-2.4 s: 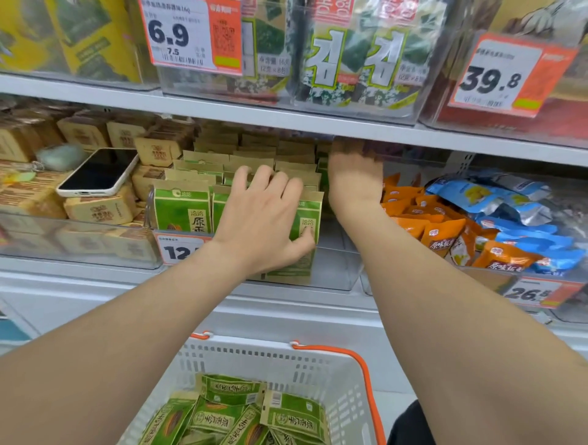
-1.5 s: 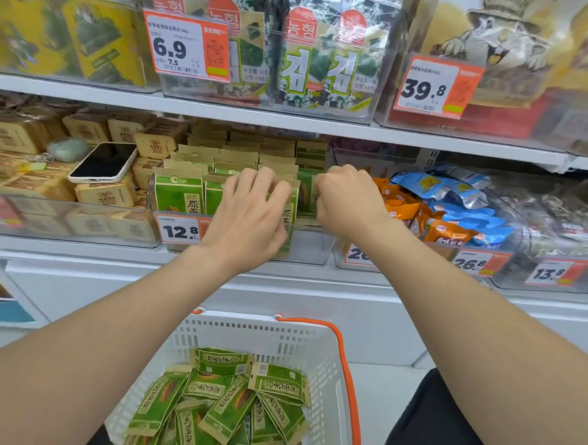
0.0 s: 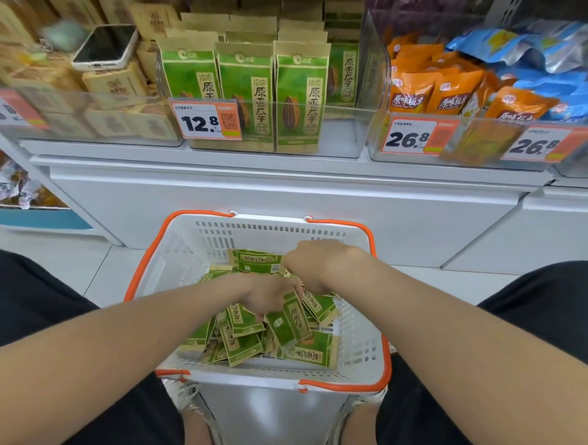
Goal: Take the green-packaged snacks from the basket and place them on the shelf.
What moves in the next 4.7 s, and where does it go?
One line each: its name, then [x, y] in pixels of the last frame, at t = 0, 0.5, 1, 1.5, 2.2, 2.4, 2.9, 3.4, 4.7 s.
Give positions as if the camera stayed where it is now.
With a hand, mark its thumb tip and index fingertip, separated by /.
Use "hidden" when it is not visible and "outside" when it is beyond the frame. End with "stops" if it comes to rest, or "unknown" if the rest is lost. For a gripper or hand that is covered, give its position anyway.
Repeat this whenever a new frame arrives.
green sunflower seed packet: [288, 318] [298, 230] [287, 187] [295, 150] [368, 49] [367, 29] [340, 81] [340, 50] [345, 55]
left hand: [277, 305]/[299, 292] [289, 215]/[290, 225] [260, 139]/[285, 167] [263, 107]/[281, 124] [324, 76]/[321, 63] [297, 109]/[311, 78] [309, 108]/[305, 77] [305, 112]/[302, 91] [306, 107]/[302, 89]
right hand: [313, 270]/[297, 269] [289, 260]/[305, 226] [287, 176]/[289, 163] [310, 137]/[308, 137] [379, 35]/outside [385, 17]/outside [354, 78]/[351, 57] [364, 46]/[354, 31] [351, 94]/[347, 73]

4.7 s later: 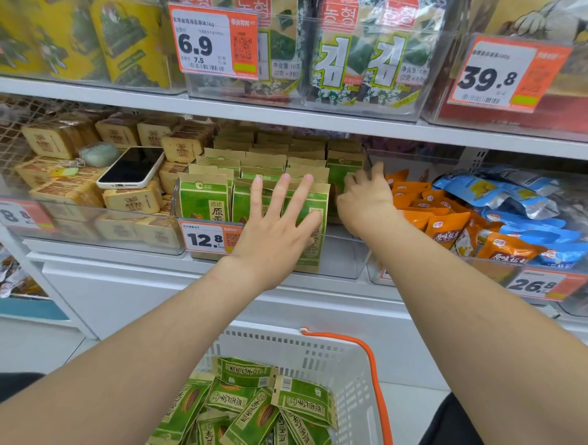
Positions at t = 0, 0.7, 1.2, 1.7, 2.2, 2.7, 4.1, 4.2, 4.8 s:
green sunflower seed packet: [344, 179] [341, 181] [343, 191] stops
green sunflower seed packet: outside outside outside outside outside [262, 426] [279, 344] [282, 341] [282, 309]
left hand: [308, 233]/[304, 219] [302, 233]/[296, 227] [257, 374]/[253, 379] outside outside [261, 385]/[264, 386] [238, 302]/[251, 310] [241, 299]/[254, 306] [261, 297]/[282, 290]
right hand: [350, 218]/[346, 198] [350, 206]/[345, 204] [298, 365]/[299, 370] [295, 440]/outside [293, 433]/[290, 439] [300, 405]/[302, 398] [279, 332]/[284, 326] [286, 328]/[288, 329] [301, 308]/[296, 310]

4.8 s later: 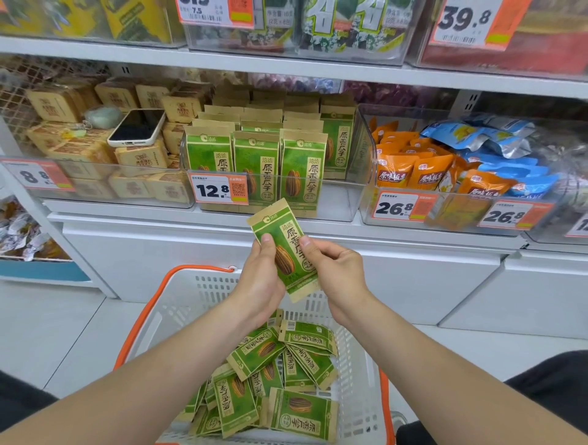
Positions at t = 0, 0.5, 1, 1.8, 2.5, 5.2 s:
green sunflower seed packet: [286, 250] [309, 218] [351, 142] [334, 147] [334, 143] [340, 145]
left hand: [268, 236]/[285, 231] [310, 227]/[305, 196] [330, 179]/[322, 134] [316, 166]/[300, 131] [311, 169]/[299, 133] [248, 419]/[271, 413]
right hand: [302, 243]/[299, 246] [319, 233]/[321, 177] [354, 133]/[354, 115] [348, 143]/[342, 132] [347, 151]/[337, 147] [299, 335]/[298, 338]

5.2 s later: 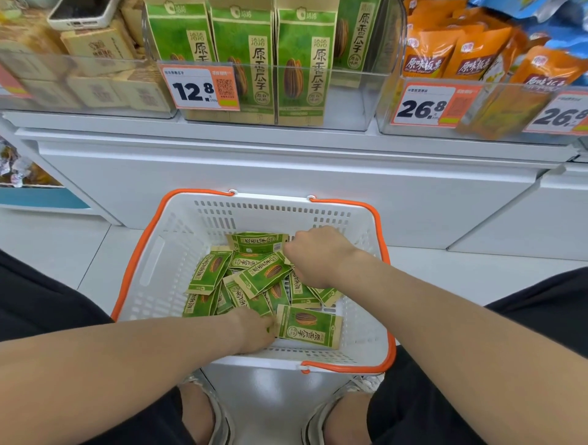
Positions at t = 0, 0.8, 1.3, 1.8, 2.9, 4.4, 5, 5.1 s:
green sunflower seed packet: [268, 327] [298, 262] [313, 194] [324, 118] [349, 22] [358, 29] stops
left hand: [256, 330]/[278, 325] [281, 221]/[287, 217] [275, 153]/[294, 185] [291, 61]/[298, 101] [297, 86]/[309, 66] [268, 247]/[274, 247] [234, 280]/[238, 280] [239, 270]/[241, 274]
right hand: [302, 257]/[302, 260] [301, 250]/[312, 211] [312, 202]/[307, 202] [320, 100]/[336, 54] [372, 36]/[367, 5] [313, 200]/[310, 196] [309, 238]/[304, 234] [309, 237]/[305, 235]

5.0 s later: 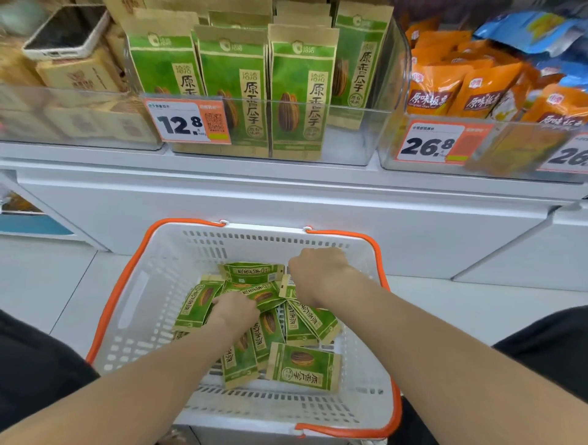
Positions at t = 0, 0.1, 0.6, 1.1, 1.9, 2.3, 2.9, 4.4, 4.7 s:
green sunflower seed packet: [257, 298] [259, 297] [275, 283] [297, 198] outside [363, 48] [349, 52] [356, 60] [356, 60]
left hand: [224, 316]/[228, 315] [229, 306]/[232, 310] [273, 244]/[266, 259] [263, 134]/[288, 172] [314, 102]/[329, 88] [321, 118]/[326, 105] [323, 129]/[326, 106] [213, 332]/[200, 304] [193, 320]/[193, 315]
right hand: [305, 277]/[299, 271] [305, 275]/[301, 272] [302, 292]/[288, 259] [310, 187]/[301, 159] [407, 9]/outside [368, 62]/[362, 24] [369, 78]/[376, 33] [247, 288]/[243, 294] [247, 285]/[246, 290]

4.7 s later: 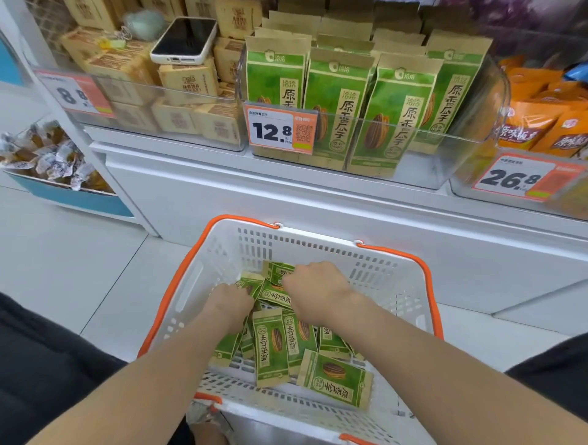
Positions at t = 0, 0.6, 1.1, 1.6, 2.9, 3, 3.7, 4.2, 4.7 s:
green sunflower seed packet: [243, 292] [310, 272] [373, 237] [425, 165] [438, 98] [437, 98] [443, 108] stops
green sunflower seed packet: [279, 273] [279, 273] [279, 273] [279, 273] [279, 273] [279, 273] [279, 273] [279, 273] [313, 280]
left hand: [237, 314]/[236, 309] [299, 245]/[293, 263] [342, 208]/[342, 250] [365, 134]/[368, 187] [395, 134]/[403, 110] [395, 134]/[404, 107] [311, 282]/[306, 287] [277, 296]/[290, 280] [281, 288]/[291, 287]
right hand: [302, 289]/[301, 294] [312, 320]/[318, 280] [377, 246]/[375, 235] [432, 170]/[455, 127] [466, 106]/[458, 103] [466, 113]/[453, 109] [368, 292]/[366, 296] [348, 291]/[340, 288] [348, 285]/[339, 281]

